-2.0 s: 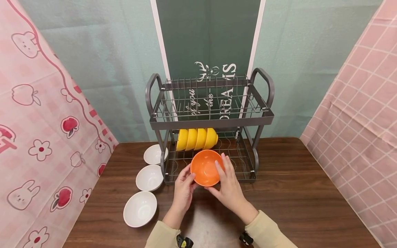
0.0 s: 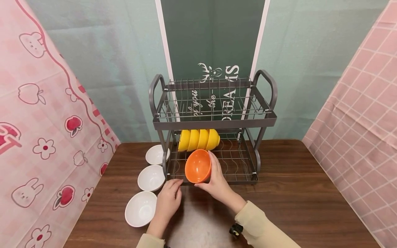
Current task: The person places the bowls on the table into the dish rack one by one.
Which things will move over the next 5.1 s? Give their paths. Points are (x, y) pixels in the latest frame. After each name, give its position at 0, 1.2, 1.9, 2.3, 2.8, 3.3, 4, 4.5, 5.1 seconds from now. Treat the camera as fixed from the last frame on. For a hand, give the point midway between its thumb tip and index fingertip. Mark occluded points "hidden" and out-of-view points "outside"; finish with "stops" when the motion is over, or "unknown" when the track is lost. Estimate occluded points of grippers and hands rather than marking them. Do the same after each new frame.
orange bowl: (198, 166) (190, 163) (187, 162) (185, 163) stops
right hand: (205, 169) (193, 165) (187, 162) (184, 162) (182, 162) (182, 162) (181, 163) (182, 162) (194, 164)

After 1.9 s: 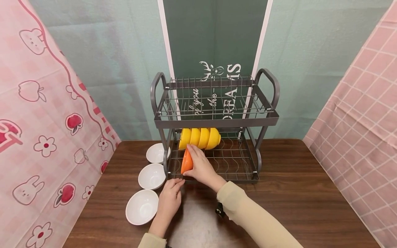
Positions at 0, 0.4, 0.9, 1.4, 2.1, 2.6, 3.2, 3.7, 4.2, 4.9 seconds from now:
left hand: (184, 186) (184, 186) (184, 186) (184, 186) (184, 187) (184, 187) (184, 186) (184, 187) (175, 192) (154, 205)
right hand: (188, 160) (185, 160) (183, 160) (183, 161) (182, 161) (183, 160) (195, 163) (209, 169) (217, 178) (220, 180)

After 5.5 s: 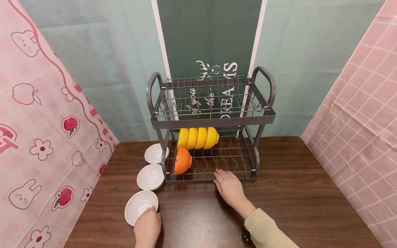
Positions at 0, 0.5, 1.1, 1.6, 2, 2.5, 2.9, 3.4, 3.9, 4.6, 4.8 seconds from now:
white bowl: (141, 208) (139, 208) (138, 203) (148, 196) (166, 190) (183, 189) (194, 192) (199, 195) (199, 187) (204, 172) (205, 169)
left hand: (158, 215) (156, 218) (154, 211) (162, 206) (181, 204) (197, 206) (206, 212) (210, 216) (204, 205) (188, 189) (188, 189)
right hand: (218, 179) (218, 179) (218, 179) (218, 179) (213, 180) (204, 184) (204, 189) (205, 195) (205, 186) (209, 170) (209, 167)

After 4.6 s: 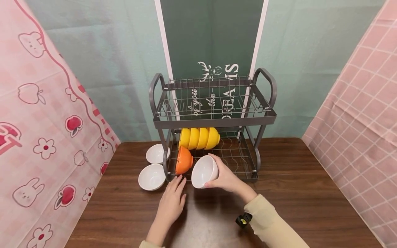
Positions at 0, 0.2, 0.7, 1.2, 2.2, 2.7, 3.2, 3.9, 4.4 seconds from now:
white bowl: (205, 172) (206, 169) (205, 166) (203, 164) (198, 160) (194, 159) stops
right hand: (210, 170) (211, 167) (209, 164) (206, 163) (197, 160) (194, 158) stops

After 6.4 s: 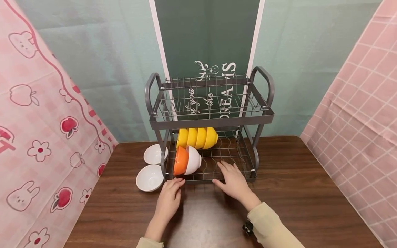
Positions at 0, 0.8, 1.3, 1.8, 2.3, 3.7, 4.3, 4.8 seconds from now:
white bowl: (150, 178) (150, 178) (150, 177) (148, 179) (141, 177) (173, 174) (191, 181) (197, 185)
left hand: (185, 187) (157, 182) (160, 189) (157, 193) (153, 188) (186, 190) (201, 201) (205, 205)
right hand: (219, 173) (219, 175) (219, 177) (219, 177) (219, 177) (207, 174) (203, 182) (203, 185)

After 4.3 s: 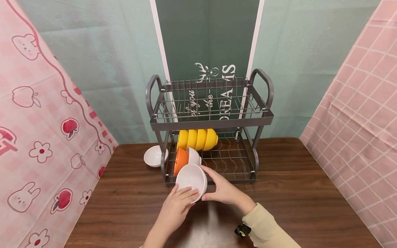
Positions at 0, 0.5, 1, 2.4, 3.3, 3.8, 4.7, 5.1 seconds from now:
white bowl: (192, 183) (197, 186) (198, 183) (213, 164) (209, 161) (204, 159) (202, 160) (201, 160)
left hand: (201, 202) (205, 206) (206, 203) (191, 191) stops
right hand: (203, 183) (203, 186) (203, 184) (217, 164) (209, 161) (203, 159) (200, 160) (199, 161)

